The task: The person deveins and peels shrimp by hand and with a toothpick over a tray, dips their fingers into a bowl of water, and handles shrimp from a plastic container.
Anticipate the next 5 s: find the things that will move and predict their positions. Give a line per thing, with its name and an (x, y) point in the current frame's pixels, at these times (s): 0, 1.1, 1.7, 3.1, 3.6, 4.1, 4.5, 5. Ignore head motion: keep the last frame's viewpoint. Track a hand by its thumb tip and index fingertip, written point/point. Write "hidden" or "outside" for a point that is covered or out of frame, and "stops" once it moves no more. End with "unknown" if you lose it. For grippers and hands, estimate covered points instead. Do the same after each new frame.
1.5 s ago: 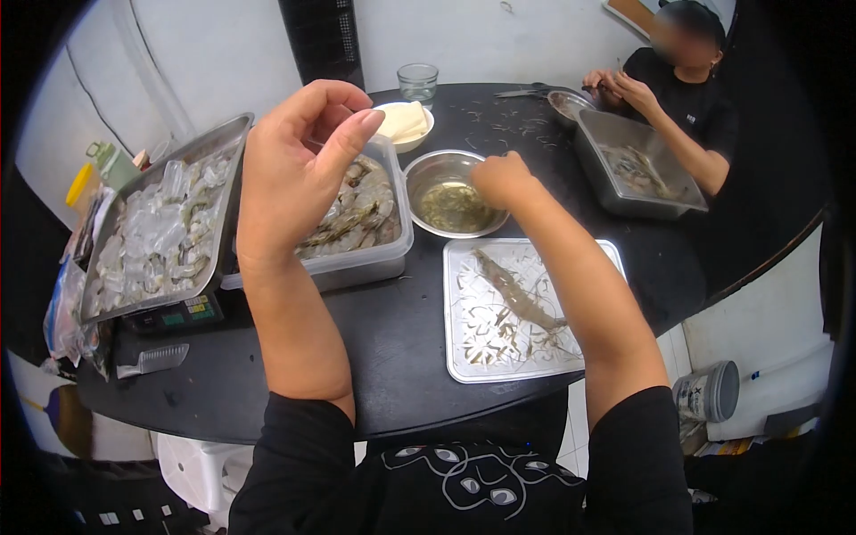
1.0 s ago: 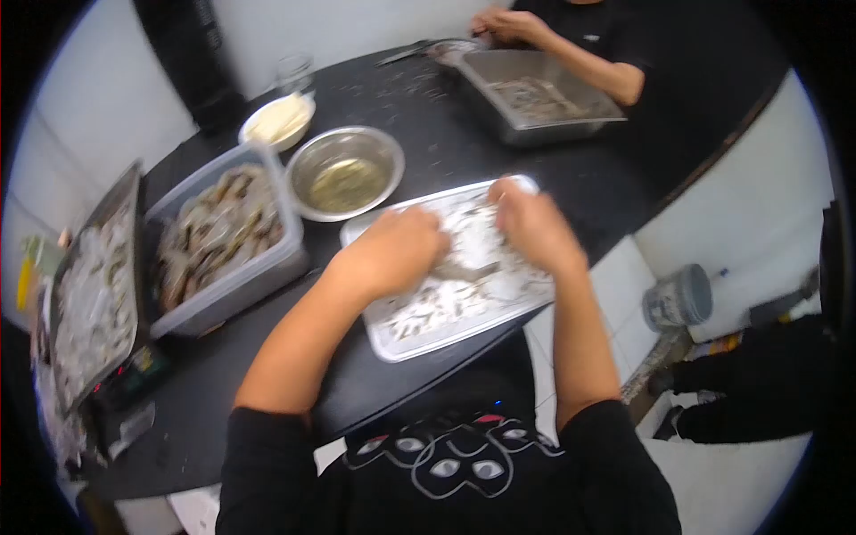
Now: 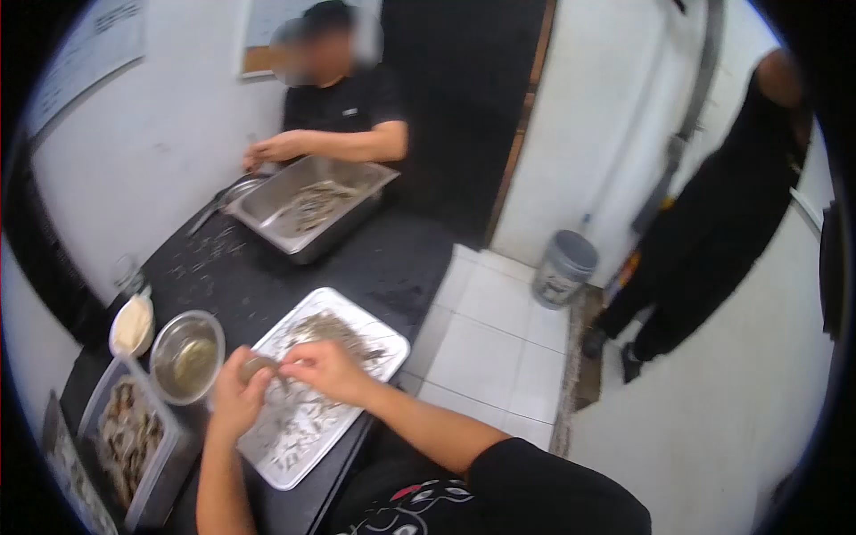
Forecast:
raw grey shrimp: (257, 365) (242, 374) (241, 389) (239, 384) (254, 394) (254, 396) (255, 394) (249, 382)
left hand: (264, 370)/(261, 369) (206, 363)/(266, 353) (216, 413)/(268, 363) (238, 422)/(274, 364) (235, 411)/(283, 379) (240, 416)/(282, 381) (247, 412)/(282, 380) (248, 401)/(271, 363)
right hand: (285, 371)/(286, 370) (292, 371)/(267, 356) (289, 385)/(264, 372) (285, 389)/(270, 374) (295, 392)/(270, 376) (293, 395)/(268, 382) (291, 396)/(264, 378) (281, 378)/(258, 358)

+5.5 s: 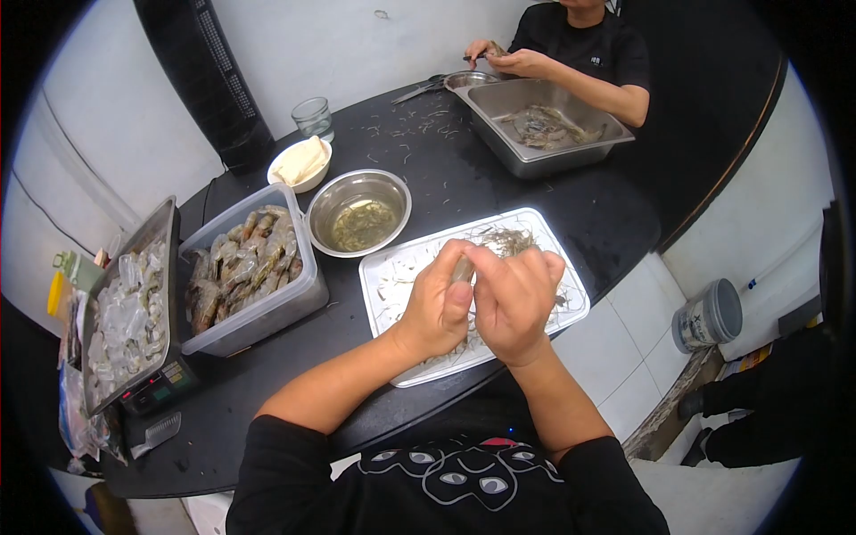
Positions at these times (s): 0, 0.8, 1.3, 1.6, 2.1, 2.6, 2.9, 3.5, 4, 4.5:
raw grey shrimp: (461, 270) (461, 276) (463, 279) (425, 243) (341, 223) (278, 209) (250, 204) (256, 199) (272, 217) (272, 217)
left hand: (468, 290)/(478, 255) (446, 295)/(485, 264) (443, 287)/(490, 275) (403, 245)/(454, 235) (234, 186)/(233, 212) (237, 188)/(237, 218) (247, 202)/(239, 220) (252, 209)/(232, 203) (236, 233)/(245, 219) (252, 231)/(254, 207)
right hand: (483, 270)/(474, 248) (499, 254)/(486, 243) (547, 236)/(531, 224) (547, 215)/(530, 209) (373, 205)/(365, 203) (370, 192)/(371, 197) (373, 191)/(376, 194) (374, 197)/(374, 195) (375, 200)/(375, 199) (372, 207)/(376, 205)

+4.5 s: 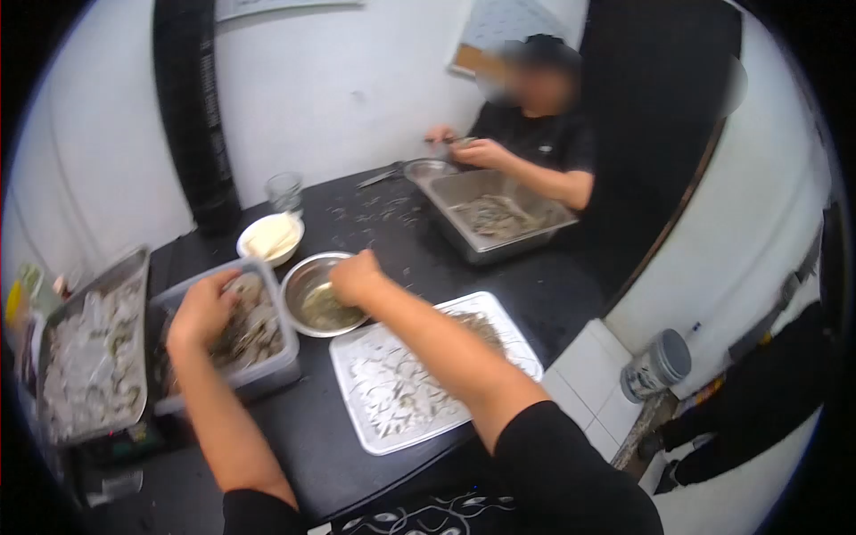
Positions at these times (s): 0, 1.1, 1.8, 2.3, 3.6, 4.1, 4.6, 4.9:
raw grey shrimp: hidden hidden hidden hidden (444, 318) (425, 389) (429, 381) (423, 366)
left hand: (235, 299)/(238, 275) (246, 289)/(242, 271) (245, 288)/(242, 269) (236, 288)/(236, 270) (255, 276)/(254, 249) (420, 404)/(433, 392) (414, 404)/(421, 391) (415, 384)/(419, 369)
right hand: (345, 288)/(347, 287) (346, 290)/(345, 285) (344, 289)/(345, 286) (385, 286)/(381, 269) (545, 305)/(538, 296) stops

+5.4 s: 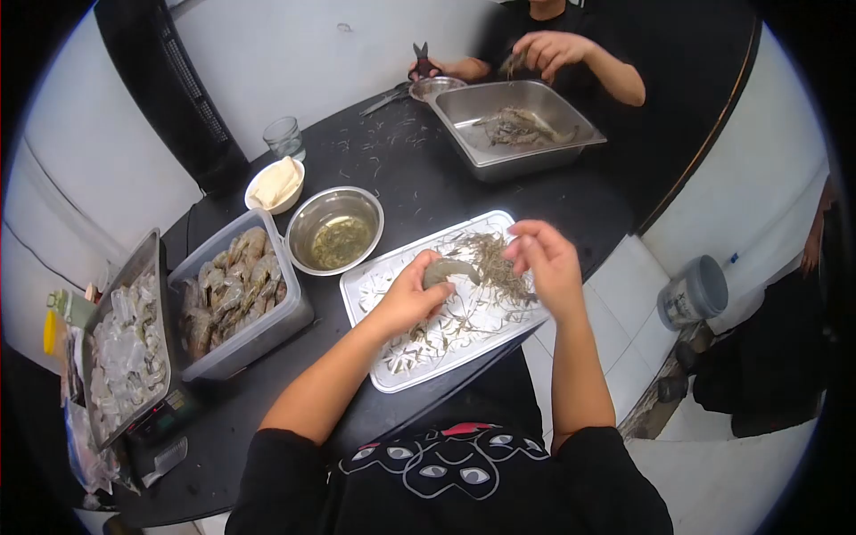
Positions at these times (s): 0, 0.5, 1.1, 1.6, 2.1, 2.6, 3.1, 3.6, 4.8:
raw grey shrimp: (448, 269) (434, 289) (441, 286) (423, 291) (425, 291) (425, 291) (427, 288) (432, 284) (434, 290)
left hand: (455, 288)/(447, 276) (455, 282)/(432, 269) (400, 262)/(452, 285) (378, 262)/(438, 289) (394, 277)/(430, 283) (397, 275)/(428, 284) (397, 274)/(427, 278) (402, 271)/(430, 276) (399, 261)/(439, 287)
right hand: (525, 239)/(511, 232) (458, 269)/(447, 259) (437, 279)/(432, 266) (477, 275)/(478, 265) (449, 298)/(434, 278) (445, 300)/(431, 279) (438, 290)/(422, 267) (432, 274)/(422, 261) (441, 287)/(422, 267)

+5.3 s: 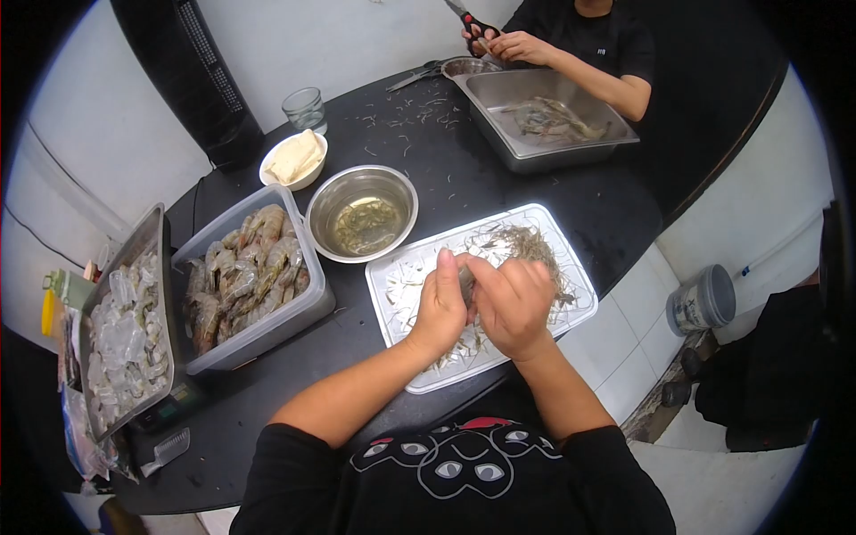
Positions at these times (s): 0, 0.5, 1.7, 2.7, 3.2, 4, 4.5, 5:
thin wooden toothpick: hidden hidden (511, 226) (393, 199) (358, 192) (363, 198) hidden hidden
left hand: (442, 249)/(485, 284) (433, 251)/(485, 271) (436, 251)/(489, 278) (160, 238)/(157, 236) (143, 246)/(144, 236) (148, 237)/(153, 227) (162, 237)/(167, 229) (177, 229)/(176, 216)
right hand: (483, 285)/(475, 259) (480, 271)/(467, 261) (528, 230)/(518, 218) (388, 170)/(380, 169) (369, 183)/(366, 185) (382, 191)/(382, 192) (391, 191)/(390, 191) (510, 175)/(493, 167)

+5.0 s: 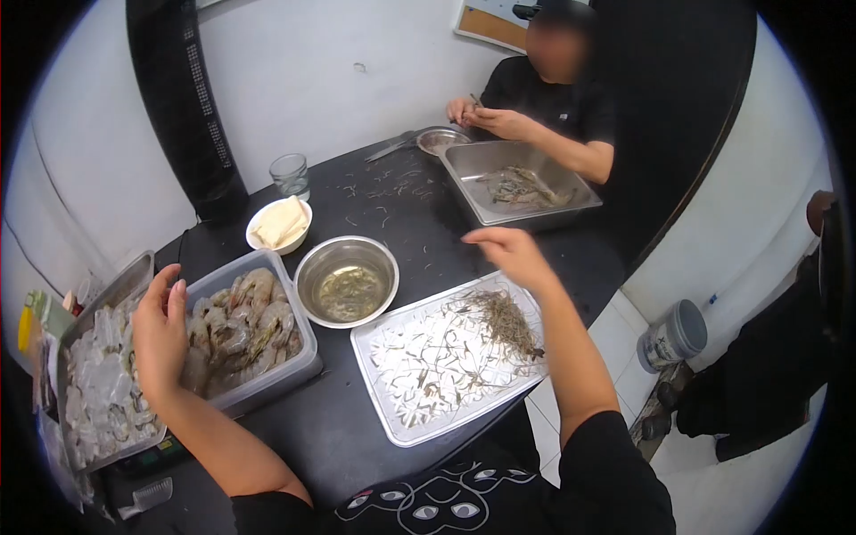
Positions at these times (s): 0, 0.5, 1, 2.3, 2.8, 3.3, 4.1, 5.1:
left hand: (178, 284)/(176, 270) (256, 264)/(257, 229) (223, 233)/(226, 219) (235, 237)/(237, 224) (239, 237)/(242, 224) (236, 235)/(240, 221) (244, 237)/(246, 224) (244, 236)/(249, 224)
right hand: (483, 246)/(468, 239) (573, 278)/(567, 269) (574, 284)/(570, 274) (566, 285)/(559, 277) stops

